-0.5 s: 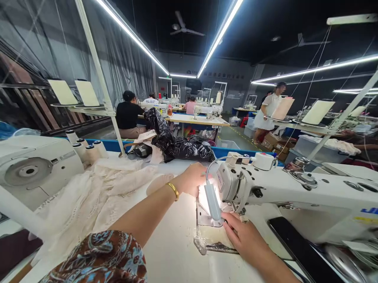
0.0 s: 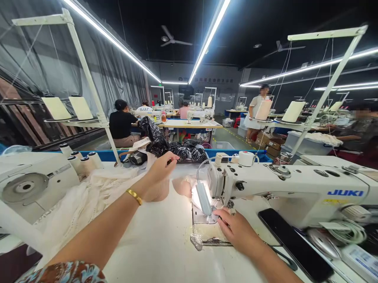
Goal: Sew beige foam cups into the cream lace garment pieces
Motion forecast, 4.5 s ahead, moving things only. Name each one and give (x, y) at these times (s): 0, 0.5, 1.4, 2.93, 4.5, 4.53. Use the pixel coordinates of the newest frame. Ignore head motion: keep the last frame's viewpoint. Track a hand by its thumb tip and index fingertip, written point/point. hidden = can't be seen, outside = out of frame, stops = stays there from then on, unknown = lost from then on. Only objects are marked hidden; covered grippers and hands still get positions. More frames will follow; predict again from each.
black thread scissors: (282, 255) (282, 255) (282, 255) (282, 255) (249, 240) (245, 241)
cream lace piece with foam cup: (198, 197) (198, 197) (198, 214) (200, 213) hidden hidden
left hand: (175, 161)/(178, 163) (177, 163)/(182, 162) (203, 230)/(200, 234) (184, 226)/(188, 232) (170, 217)/(171, 204) (175, 224)/(177, 208)
right hand: (220, 219)/(214, 218) (221, 219)/(215, 220) (224, 219)/(216, 219) (218, 228)/(212, 228) (261, 247)/(254, 251) (256, 248)/(250, 252)

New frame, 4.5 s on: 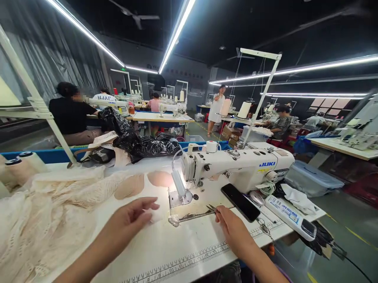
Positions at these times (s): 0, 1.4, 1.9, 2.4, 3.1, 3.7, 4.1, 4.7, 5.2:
black thread scissors: (213, 210) (237, 201) stops
cream lace piece: hidden (180, 212) hidden hidden (169, 229) (170, 238) (173, 233) (164, 259) (165, 228)
beige foam cup: hidden hidden hidden hidden hidden (134, 189) (145, 192) (173, 230) (157, 232)
left hand: (154, 209)/(155, 198) (172, 220)/(173, 227) unknown
right hand: (220, 213)/(216, 217) (214, 271)/(209, 268) (238, 253)/(237, 237) outside (185, 211)/(186, 219) (182, 204)/(182, 206) (186, 199)/(185, 203) (179, 232)/(174, 229) (183, 215)/(168, 217)

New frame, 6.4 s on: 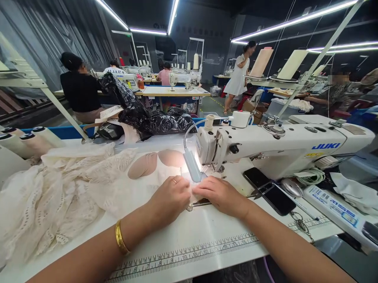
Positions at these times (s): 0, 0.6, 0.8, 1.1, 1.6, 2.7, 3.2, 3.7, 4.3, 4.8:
cream lace piece: (191, 194) (196, 196) (196, 196) (197, 196) (197, 194) (195, 191) (182, 201) (161, 216) (172, 229) (170, 239)
beige foam cup: (189, 190) (195, 193) (195, 193) (196, 193) (196, 193) (194, 189) (182, 201) (162, 221) (179, 237) (177, 246)
left hand: (183, 195)/(182, 204) (188, 194)/(187, 201) (189, 195)/(189, 201) (192, 194)/(195, 197) (195, 186)/(197, 189) (192, 181)/(193, 183) unknown
right hand: (205, 191)/(196, 196) (210, 193)/(201, 199) (210, 193)/(200, 199) (209, 193)/(198, 195) (209, 189)/(200, 189) (208, 188)/(200, 188) unknown

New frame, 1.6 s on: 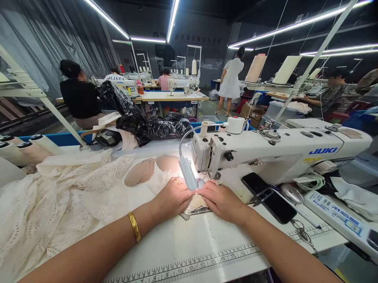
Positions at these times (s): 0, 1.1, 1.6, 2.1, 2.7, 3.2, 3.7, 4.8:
cream lace piece: (195, 201) (192, 199) (178, 210) (155, 228) (167, 241) (164, 254) (176, 263) (180, 252)
beige foam cup: (194, 200) (192, 196) (179, 210) (156, 233) (173, 250) (171, 261) (177, 270) (180, 259)
left hand: (192, 194)/(195, 196) (189, 188)/(190, 190) unknown

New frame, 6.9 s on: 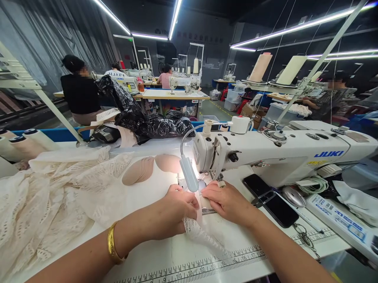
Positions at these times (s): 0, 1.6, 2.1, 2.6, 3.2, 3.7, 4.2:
cream lace piece: (198, 222) (197, 207) (201, 201) (201, 198) (195, 205) (201, 202) (199, 200)
beige foam cup: (197, 204) (196, 199) (198, 195) (198, 194) (194, 202) (201, 203) (199, 199)
left hand: (187, 224)/(191, 232) (189, 205)/(186, 211) unknown
right hand: (214, 197)/(206, 204) (211, 205)/(208, 216) (216, 193)/(209, 196) (215, 188)/(208, 189) (206, 206)/(193, 198) (211, 196)/(199, 196) (210, 192)/(198, 182)

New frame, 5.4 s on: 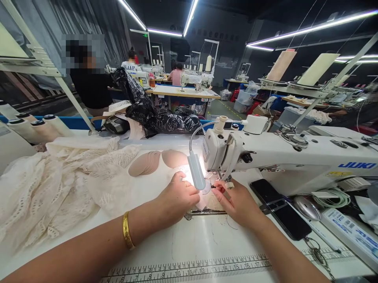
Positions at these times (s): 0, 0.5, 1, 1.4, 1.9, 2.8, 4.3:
cream lace piece: (204, 198) (207, 197) (206, 198) (193, 188) (188, 177) (191, 178) hidden
beige foam cup: (201, 195) (206, 194) (204, 195) (192, 183) (188, 173) (191, 173) hidden
left hand: (181, 200)/(188, 205) (183, 199)/(188, 206) (184, 198)/(189, 204) (190, 207)/(201, 208) (189, 193)/(193, 199) (127, 226)/(132, 203) (171, 162)/(173, 158)
right hand: (217, 189)/(215, 191) (217, 185)/(215, 185) (217, 188)/(214, 190) (216, 202)/(213, 210) (214, 197)/(204, 197) (210, 201)/(203, 197) (183, 197)/(187, 208)

